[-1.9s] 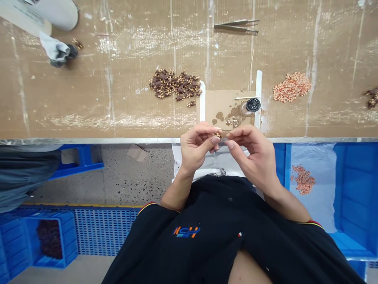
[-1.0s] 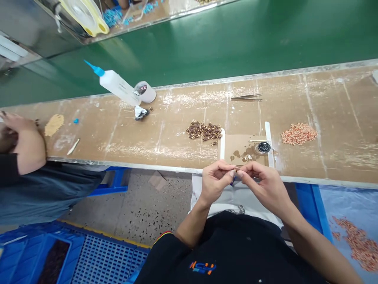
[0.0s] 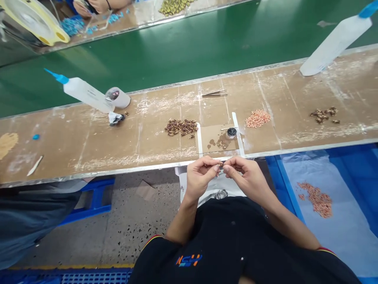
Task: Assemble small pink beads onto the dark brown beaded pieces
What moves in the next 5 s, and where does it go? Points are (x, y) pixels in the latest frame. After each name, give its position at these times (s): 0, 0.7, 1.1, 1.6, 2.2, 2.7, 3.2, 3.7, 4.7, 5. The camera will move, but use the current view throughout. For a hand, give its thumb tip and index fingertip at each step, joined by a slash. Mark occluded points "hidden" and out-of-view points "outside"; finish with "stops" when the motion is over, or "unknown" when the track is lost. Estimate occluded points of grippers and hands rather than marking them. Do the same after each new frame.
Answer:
dark brown beaded piece: hidden hidden hidden (186, 148) (192, 153) (189, 151) hidden hidden (202, 142) (200, 143)
small pink bead: hidden hidden hidden hidden hidden hidden hidden hidden (249, 132) (238, 131)
left hand: (222, 166)/(219, 164) (183, 137)/(183, 134) (188, 137)/(191, 138) (185, 149)/(185, 148) (193, 154)/(193, 150) (186, 153)/(188, 155) (187, 152)/(192, 152) (185, 152)/(190, 152) (203, 143)/(205, 136) (202, 144)/(203, 138)
right hand: (219, 165)/(222, 172) (318, 120)/(316, 123) (261, 133)/(260, 134) (255, 128)/(254, 131) (257, 129)/(258, 131) (260, 130)/(261, 131) (264, 134)/(265, 134) (264, 134)/(265, 134) (249, 136)/(253, 137) (241, 131)/(242, 133)

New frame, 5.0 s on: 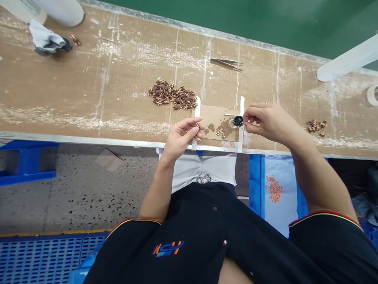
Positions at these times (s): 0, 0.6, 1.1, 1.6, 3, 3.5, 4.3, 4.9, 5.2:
dark brown beaded piece: (198, 125) (200, 127) (201, 127) (201, 127) (202, 128) (201, 129) (201, 129) stops
left hand: (201, 129)/(202, 120) (203, 129)/(204, 123) (204, 130)/(205, 124) (203, 129)/(206, 123) (204, 131)/(207, 125) (204, 131)/(207, 125) (204, 131)/(207, 124) (205, 134)/(206, 129) (205, 135)/(207, 129)

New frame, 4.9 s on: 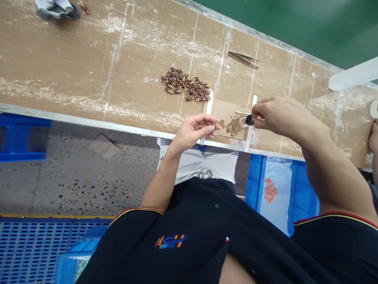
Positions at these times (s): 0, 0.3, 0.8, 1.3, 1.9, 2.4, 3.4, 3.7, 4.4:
dark brown beaded piece: (215, 126) (215, 126) (214, 131) (220, 142) (220, 142) (220, 145) (216, 138) (216, 140) (215, 142)
small pink bead: (252, 119) (251, 119) (238, 137) (230, 145) (229, 146) (228, 144) (226, 138) (227, 141) (227, 144)
left hand: (218, 129)/(218, 124) (218, 130)/(219, 124) (218, 135)/(219, 128) (229, 150)/(232, 140) (231, 153)/(232, 142) (233, 154)/(231, 144) (226, 144)/(223, 135) (228, 144)/(223, 138) (231, 146)/(218, 142)
right hand: (257, 118)/(255, 125) (255, 117)/(257, 124) (241, 136)/(243, 141) (228, 148)/(231, 152) (227, 150)/(230, 154) (224, 151)/(230, 157) (223, 146)/(224, 151) (225, 145)/(228, 151) (221, 149)/(227, 155)

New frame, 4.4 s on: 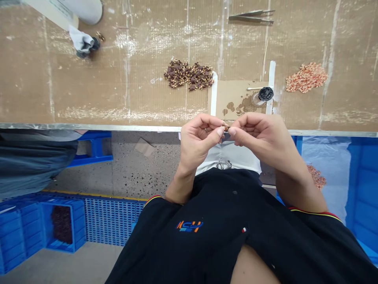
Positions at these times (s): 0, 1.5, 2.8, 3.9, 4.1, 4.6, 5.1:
dark brown beaded piece: (226, 128) (225, 135) outside stops
dark brown beaded piece: hidden hidden hidden (182, 102) (186, 104) (206, 97) (218, 103)
left hand: (230, 128)/(220, 127) (234, 147)/(221, 143) (168, 92)/(165, 83) (184, 103)/(184, 99) (185, 104)/(186, 105) (205, 101)/(208, 95) (220, 99)/(219, 96)
right hand: (217, 132)/(232, 139) (220, 155)/(234, 154) outside (304, 95)/(298, 101) (303, 93)/(299, 100) (302, 100)/(302, 103) (300, 100)/(298, 103)

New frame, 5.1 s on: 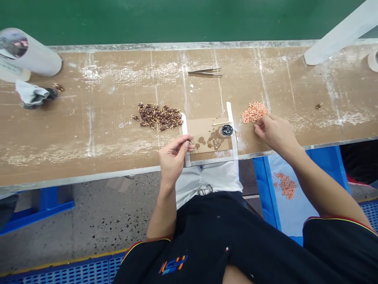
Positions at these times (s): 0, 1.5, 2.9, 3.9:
dark brown beaded piece: (190, 142) (184, 145) (178, 145) (173, 144)
small pink bead: hidden (254, 122) (232, 126) (233, 128)
left hand: (191, 140)/(190, 135) (189, 147)/(188, 137) (178, 144)/(179, 142) (175, 146)/(172, 136)
right hand: (257, 127)/(257, 129) (256, 125)/(260, 128) (237, 126)/(236, 130) (236, 127)/(237, 131)

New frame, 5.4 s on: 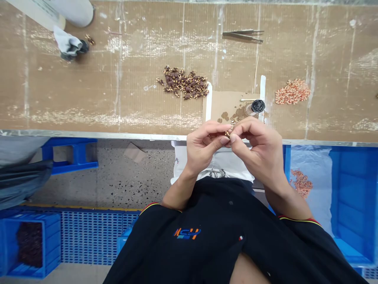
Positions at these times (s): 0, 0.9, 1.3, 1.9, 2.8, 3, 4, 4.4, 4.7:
dark brown beaded piece: (228, 134) (229, 134) (233, 131) (230, 132) hidden hidden outside stops
dark brown beaded piece: hidden hidden hidden hidden hidden hidden (193, 116) (208, 111) (204, 107)
left hand: (232, 139)/(231, 130) (231, 140)/(230, 132) (228, 138)/(230, 131) (227, 136)/(223, 132) (167, 99)/(172, 92) (174, 95)/(173, 89) (189, 117)/(196, 116) (208, 114)/(209, 103) (207, 107)/(206, 104)
right hand: (227, 136)/(234, 143) (219, 138)/(230, 145) (229, 135)/(229, 143) (226, 135)/(229, 144) (345, 111)/(355, 109) unknown

